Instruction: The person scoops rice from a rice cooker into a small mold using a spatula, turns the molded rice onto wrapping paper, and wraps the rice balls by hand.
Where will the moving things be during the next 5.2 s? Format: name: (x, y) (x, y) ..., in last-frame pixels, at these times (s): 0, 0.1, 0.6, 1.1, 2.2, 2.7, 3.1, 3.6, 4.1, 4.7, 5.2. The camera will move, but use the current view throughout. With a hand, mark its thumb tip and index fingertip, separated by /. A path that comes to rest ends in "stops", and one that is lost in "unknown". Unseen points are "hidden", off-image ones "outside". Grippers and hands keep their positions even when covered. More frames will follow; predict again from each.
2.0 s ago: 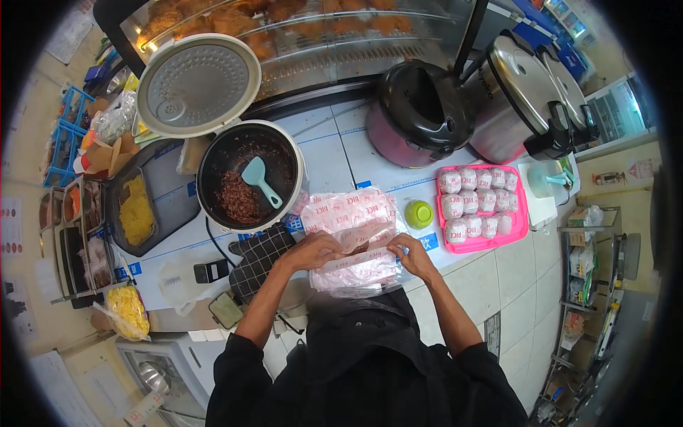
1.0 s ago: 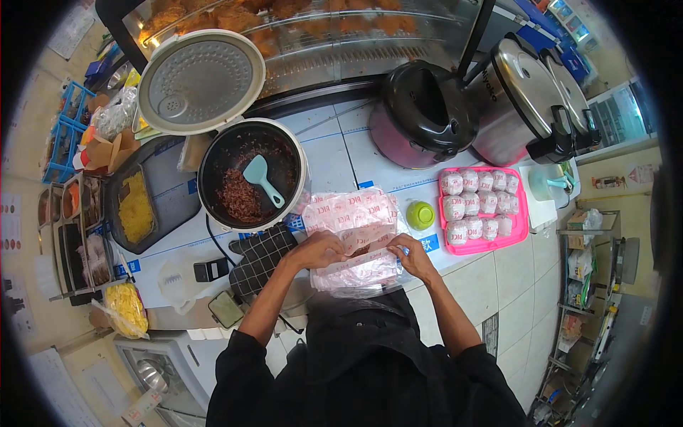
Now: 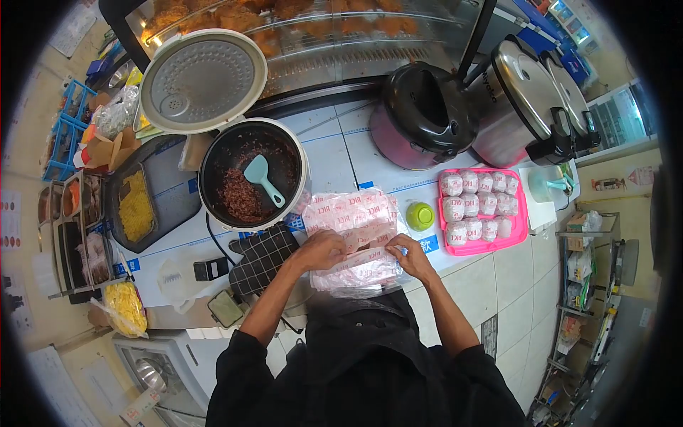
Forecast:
left hand: (342, 260)/(343, 256) (342, 257)/(342, 253) (337, 242)/(337, 236) (337, 255)/(344, 247) (347, 250)/(350, 247) (342, 261)/(345, 255) (342, 261)/(346, 256) (341, 260)/(345, 255) (343, 262)/(347, 257) (320, 248)/(318, 259) (325, 259)/(324, 263)
right hand: (388, 249)/(389, 248) (388, 251)/(390, 248) (375, 236)/(377, 232) (372, 230)/(374, 228) (383, 243)/(374, 240) (392, 250)/(383, 241) (404, 236)/(399, 221) (399, 217)/(399, 222) (384, 223)/(389, 236) (382, 227)/(389, 237) (383, 227)/(384, 235)

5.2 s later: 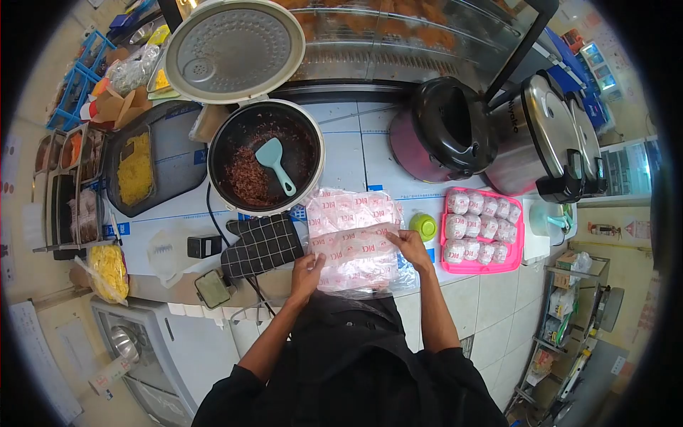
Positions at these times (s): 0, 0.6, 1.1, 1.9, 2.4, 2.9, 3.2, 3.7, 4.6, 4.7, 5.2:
left hand: (324, 255)/(321, 259) (328, 256)/(321, 256) (329, 252)/(322, 251) (323, 255)/(317, 252) (325, 246)/(315, 248) (323, 246)/(312, 241) (322, 248)/(314, 246) (324, 246)/(316, 244) (326, 249)/(321, 245) (325, 247)/(322, 239) (322, 245)/(310, 230)
right hand: (387, 233)/(386, 240) (388, 235)/(385, 239) (390, 236)/(387, 237) (389, 247)/(389, 248) (388, 252)/(388, 248) (389, 249)/(387, 246) (389, 250)/(388, 247) (390, 249)/(388, 246) (388, 251)/(403, 256) (387, 251)/(401, 253) (388, 251)/(400, 245)

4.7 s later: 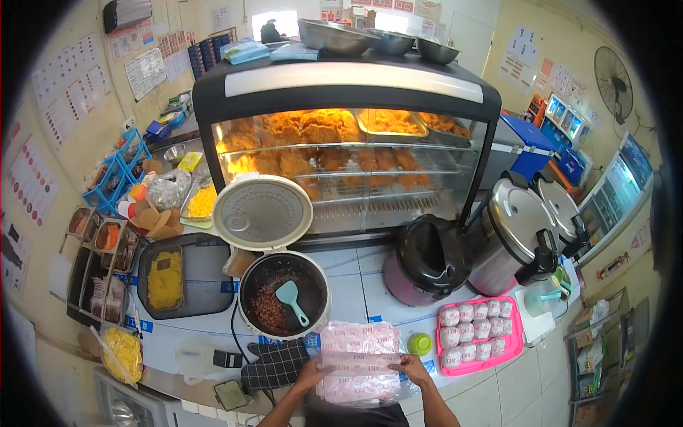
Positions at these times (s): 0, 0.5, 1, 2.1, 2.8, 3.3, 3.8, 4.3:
right hand: (388, 366)/(400, 366) (389, 366)/(398, 359) (387, 364)/(390, 357) (387, 367)/(385, 363) (386, 368)/(392, 357) (389, 365)/(400, 356) (388, 365)/(388, 359) (384, 368)/(387, 362)

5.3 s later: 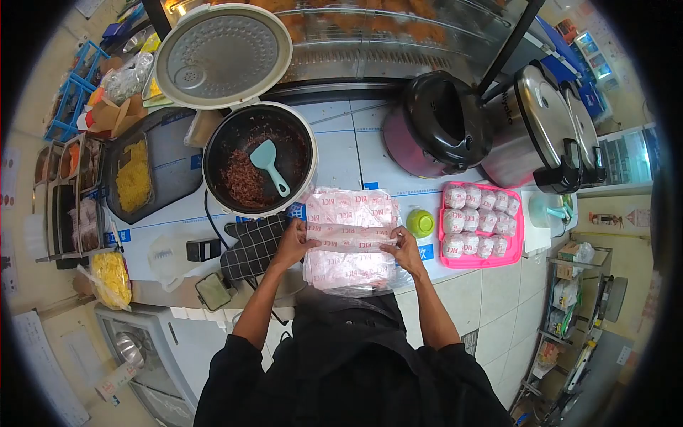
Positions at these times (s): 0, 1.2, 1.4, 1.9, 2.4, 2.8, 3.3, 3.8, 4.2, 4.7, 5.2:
rice ball in pink-printed wrapping paper: (349, 238) (349, 240) (349, 239) (350, 239) (349, 238) (349, 236) (350, 238) (355, 231) (362, 236) (374, 239) (404, 270)
left hand: (319, 243)/(304, 231) (325, 251)/(333, 241) (333, 257)/(333, 243) (328, 250)/(332, 241) (330, 243)/(325, 236) (332, 230)/(333, 225) (337, 252)/(335, 236) (349, 247)/(345, 231) (340, 232)/(351, 222) (364, 250)/(367, 227) (397, 276)/(405, 250)
right hand: (381, 249)/(391, 238) (375, 256)/(368, 244) (371, 258)/(367, 246) (366, 256)/(367, 245) (372, 246)/(366, 239) (366, 240)/(372, 227) (367, 251)/(367, 232) (365, 241)/(370, 219) (379, 230)/(366, 226) (383, 222)/(368, 229) (404, 247)/(393, 248)

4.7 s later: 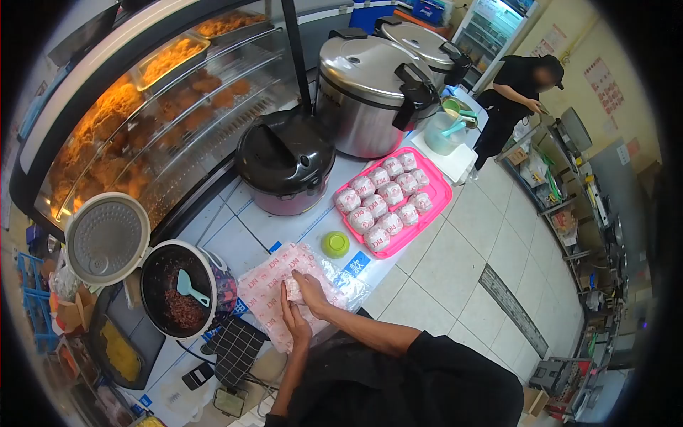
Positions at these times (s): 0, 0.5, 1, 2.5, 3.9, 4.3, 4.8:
rice ball in pink-printed wrapping paper: (293, 289) (328, 295) (378, 272) (434, 188) (431, 195) stops
light teal rice spatula: (189, 289) (189, 289) (189, 289) (189, 289) (189, 289) (189, 289) (173, 280)
left hand: (294, 303)/(284, 284) (329, 305)/(321, 280) (372, 284)/(371, 273) (410, 271)/(401, 267) (289, 374)/(287, 368) (199, 361)/(201, 355) (282, 320)/(271, 311)
right hand: (295, 271)/(292, 282) (325, 276)/(316, 284) (379, 255)/(368, 261) (436, 195)/(436, 181) (306, 324)/(296, 307) (195, 300)/(196, 292) (182, 279)/(177, 274)

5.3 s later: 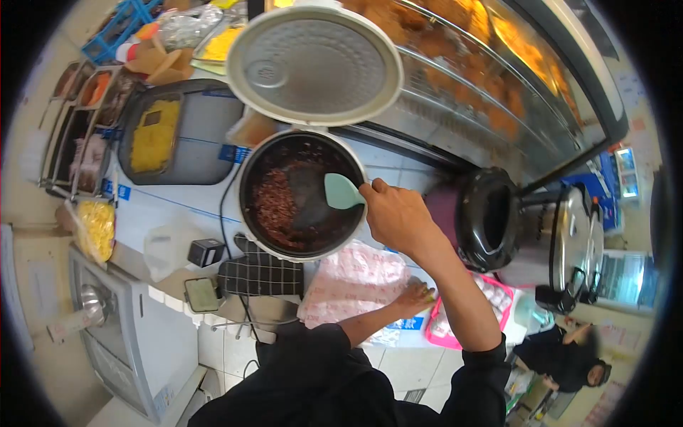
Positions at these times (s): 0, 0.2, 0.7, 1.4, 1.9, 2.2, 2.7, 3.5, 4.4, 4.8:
small green rice mold: (427, 295) (408, 317) (222, 256) (223, 221) (278, 188) (272, 193) (267, 216) hidden (201, 246) hidden
light teal rice spatula: (349, 193) (321, 187) (293, 203) (308, 196) (300, 175) (310, 183) (300, 226) hidden (339, 220) hidden
left hand: (426, 306)/(438, 294) (404, 332)/(418, 302) (201, 273)/(204, 249) (207, 225)/(205, 206) (242, 191)/(269, 168) (237, 197)/(264, 172) (235, 214)/(261, 196) (314, 231)/(349, 213) (171, 258)/(190, 227) (175, 230)/(199, 198)
right hand: (376, 212)/(370, 196) (340, 192)/(336, 178) (316, 205)/(303, 194) (334, 201)/(316, 189) (351, 212)/(334, 182) (364, 227)/(346, 189) (340, 256)/(327, 224) (363, 262)/(368, 247) (365, 237)/(367, 221) (347, 400)/(335, 390)

